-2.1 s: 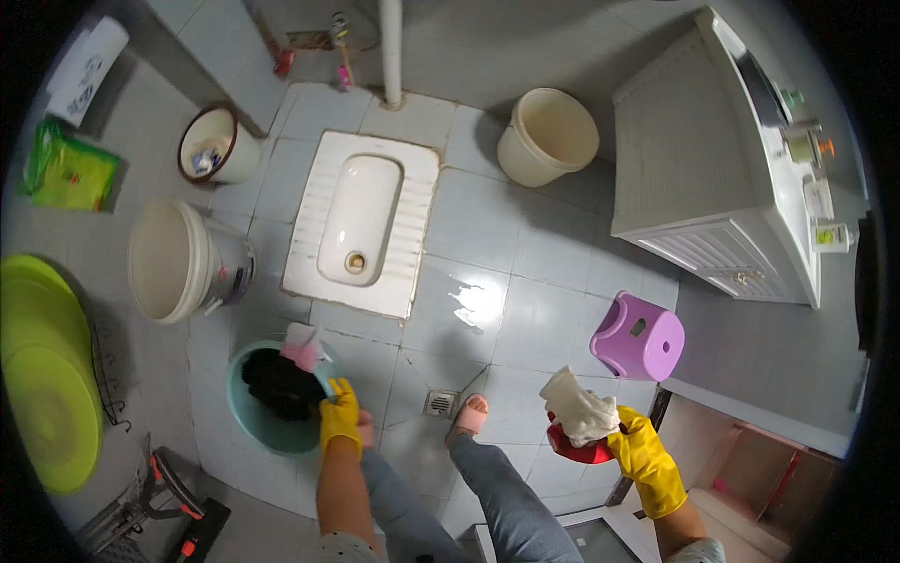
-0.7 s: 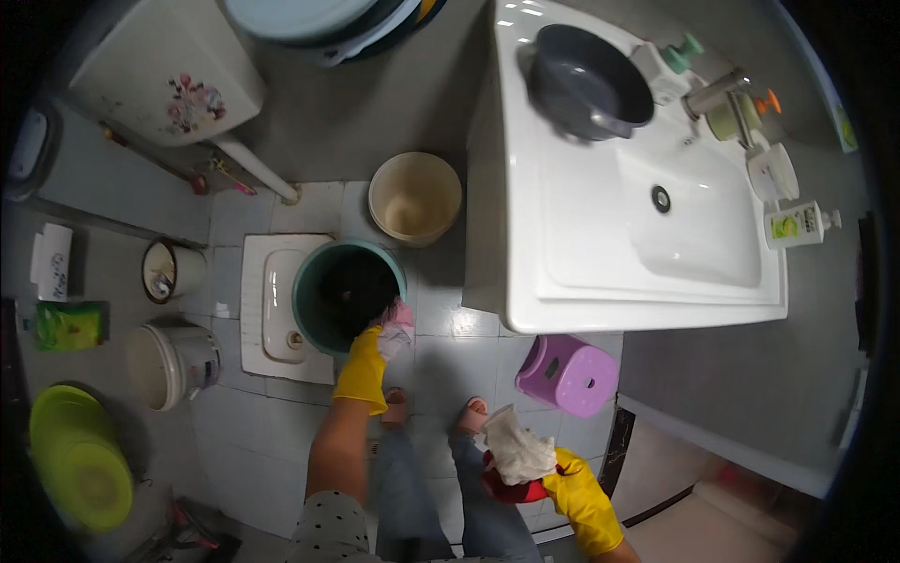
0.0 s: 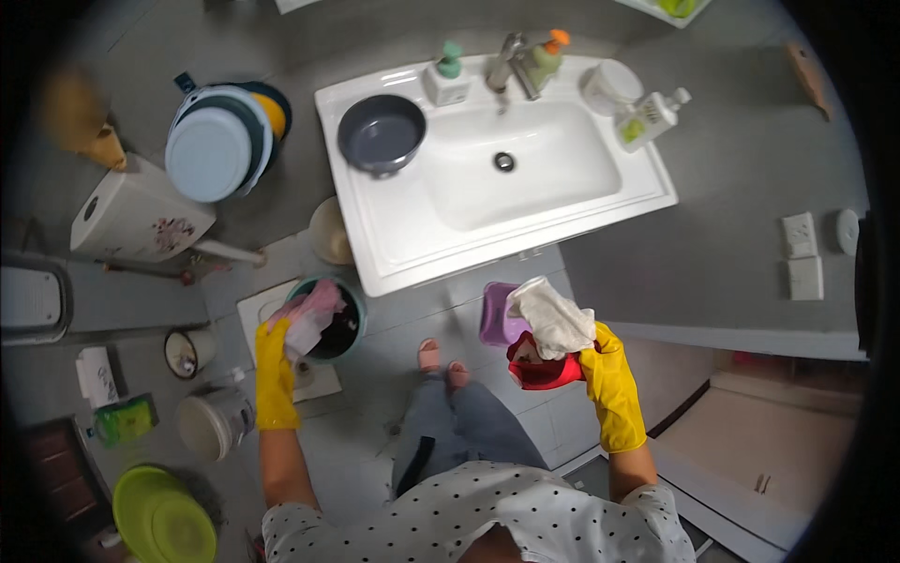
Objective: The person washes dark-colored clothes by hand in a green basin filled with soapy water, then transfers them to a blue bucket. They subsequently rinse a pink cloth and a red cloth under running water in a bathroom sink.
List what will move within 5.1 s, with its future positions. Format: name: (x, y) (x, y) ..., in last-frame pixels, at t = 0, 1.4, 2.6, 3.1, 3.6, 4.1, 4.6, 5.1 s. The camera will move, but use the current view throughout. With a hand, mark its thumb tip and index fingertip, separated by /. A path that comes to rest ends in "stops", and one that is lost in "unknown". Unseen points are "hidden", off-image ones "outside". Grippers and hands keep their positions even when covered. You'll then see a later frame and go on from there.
teal plastic bucket: (326, 318) (308, 302) stops
pink cloth with white band: (312, 314) (544, 98) (500, 149) stops
red cloth: (541, 367) (665, 224) (527, 180) (340, 267) (373, 239) (405, 202) (389, 206) (377, 212)
off-white cloth: (551, 318) (669, 178) (540, 94) (299, 102) (324, 115) stops
black clothes: (336, 329) (312, 305) stops
left hand: (287, 314)/(293, 307) (477, 53)/(476, 51) (532, 174)/(518, 161) (366, 266)/(326, 247) (387, 233)/(387, 222) (401, 207)/(388, 182) (394, 206)/(386, 192) (486, 204)/(484, 195)
right hand: (575, 341)/(572, 325) (691, 190)/(681, 174) (573, 96)/(551, 81) (328, 86)/(321, 81) (354, 84)/(343, 80) (435, 118)/(439, 136) (551, 168)/(543, 172) (542, 79)/(537, 98)

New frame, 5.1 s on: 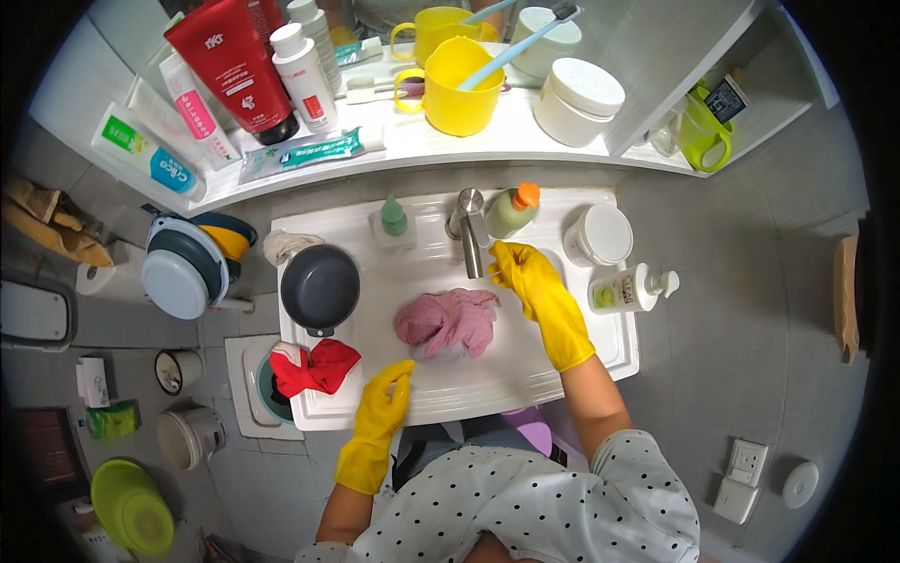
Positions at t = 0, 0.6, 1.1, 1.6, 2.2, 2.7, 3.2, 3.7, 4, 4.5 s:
pink cloth with white band: (446, 324) (422, 327) (403, 351) (408, 345) (408, 345) (408, 345) (407, 355) (453, 333) (432, 335) (432, 335)
left hand: (405, 382)/(409, 369) (421, 392)/(412, 348) (417, 385)/(420, 366) (327, 379)/(326, 367) (421, 388)/(431, 381) (500, 412)/(503, 407) (380, 409)/(388, 402) (367, 416)/(372, 407) (345, 466)/(348, 458) (289, 488)/(294, 482)
right hand: (498, 247)/(495, 260) (410, 384)/(403, 378) (424, 336)/(424, 335) (509, 246)/(489, 268) (469, 274)/(442, 280) (453, 305)/(441, 307) (448, 356)/(446, 347) (490, 322)/(492, 324) (435, 366)/(436, 359) (321, 344)/(313, 336)

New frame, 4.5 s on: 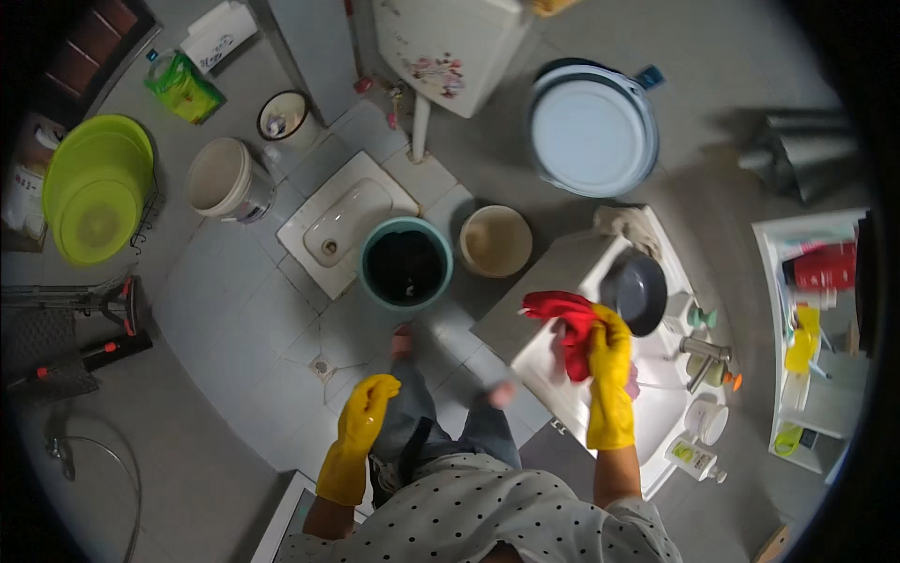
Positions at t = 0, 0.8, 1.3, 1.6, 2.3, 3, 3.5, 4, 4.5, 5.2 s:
red cloth: (565, 324) (565, 324) (565, 324) (565, 324) (565, 324) (565, 324) (565, 324) (565, 324) (555, 327) (647, 301)
black clothes: (406, 266) (406, 266) (404, 261) (421, 245) (409, 259) (409, 259) (409, 259) (409, 259) hidden hidden
small yellow soap bar: hidden hidden hidden (370, 252) (370, 252) (356, 278) (342, 306) (488, 422) (640, 512) (663, 510)
left hand: (383, 386)/(390, 381) (338, 388)/(343, 387) (365, 421)/(371, 421) (364, 407)/(370, 408) (361, 403)/(367, 407) (365, 400)/(371, 401) (319, 372)/(320, 363) (464, 371)/(482, 362) (538, 341)/(569, 309) (641, 294)/(657, 281)
right hand: (591, 322)/(589, 308) (402, 287)/(405, 259) (417, 253)/(416, 237) (446, 233)/(450, 221) (381, 268)/(377, 263) (383, 261)/(386, 262) (363, 304)/(358, 306) (406, 425)/(393, 413) (629, 504)/(615, 492) (654, 501)/(643, 490)

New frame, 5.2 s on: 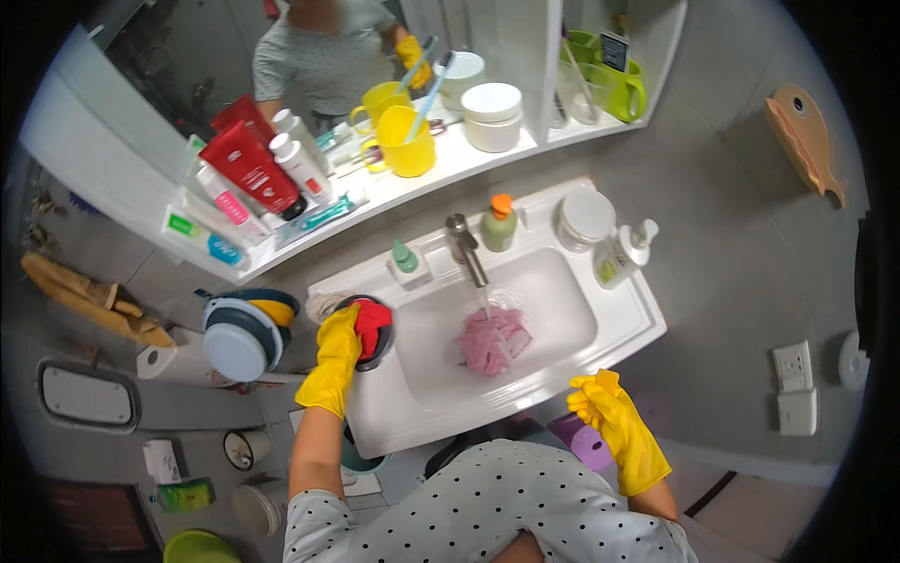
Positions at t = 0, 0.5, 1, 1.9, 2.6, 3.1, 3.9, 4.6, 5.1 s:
pink cloth with white band: (492, 339) (492, 339) (497, 339) (467, 344) (496, 321) (500, 359) (530, 345) (524, 310) (509, 343)
small yellow soap bar: (606, 380) (598, 383) (605, 336) hidden hidden hidden hidden hidden hidden
left hand: (357, 333)/(358, 308) (404, 358)/(400, 345) (480, 339)/(471, 340) (416, 332)/(417, 329) (500, 358)/(479, 329) (485, 322)/(494, 326) (517, 305)/(524, 281) (422, 335)/(425, 328) (445, 336)/(439, 335)
right hand: (593, 383)/(576, 384) (587, 383)/(569, 387) (592, 340)/(576, 350) (503, 347)/(496, 326) (510, 288)/(506, 292) (516, 331)/(505, 290) (545, 317)/(555, 324) (602, 237)/(607, 248) (547, 295)/(554, 301)

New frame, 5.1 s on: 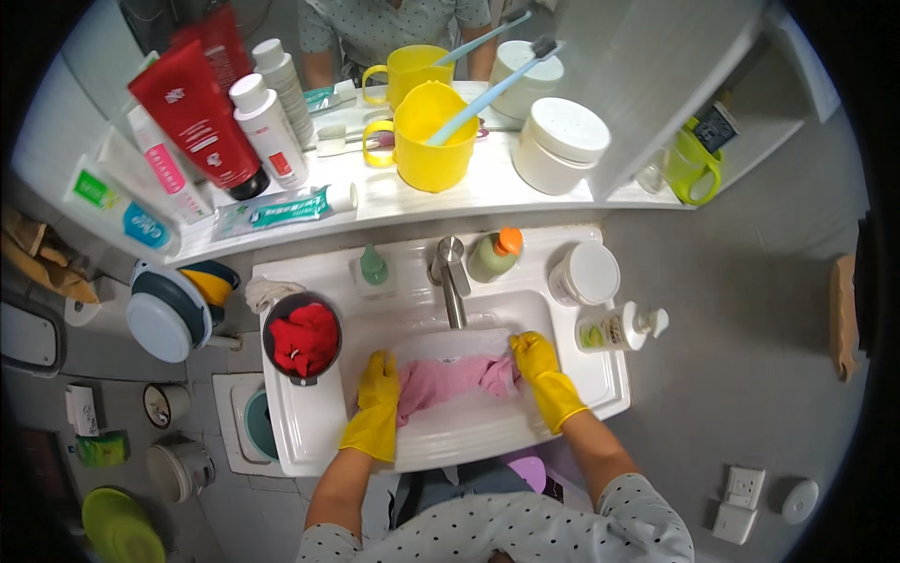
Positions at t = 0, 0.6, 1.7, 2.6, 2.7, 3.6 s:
pink cloth with white band: (454, 373) (454, 366) (447, 390) (355, 426) (355, 422) (361, 405)
left hand: (389, 356)/(381, 351) (411, 351)/(412, 333) (377, 439)/(383, 425) (283, 450)/(295, 444) (289, 449)/(302, 444) (343, 432)/(334, 419)
right hand: (510, 338)/(516, 346) (496, 339)/(501, 337) (554, 351)/(544, 347) (385, 361)/(383, 364) (365, 391)/(365, 401) (324, 473)/(327, 471)

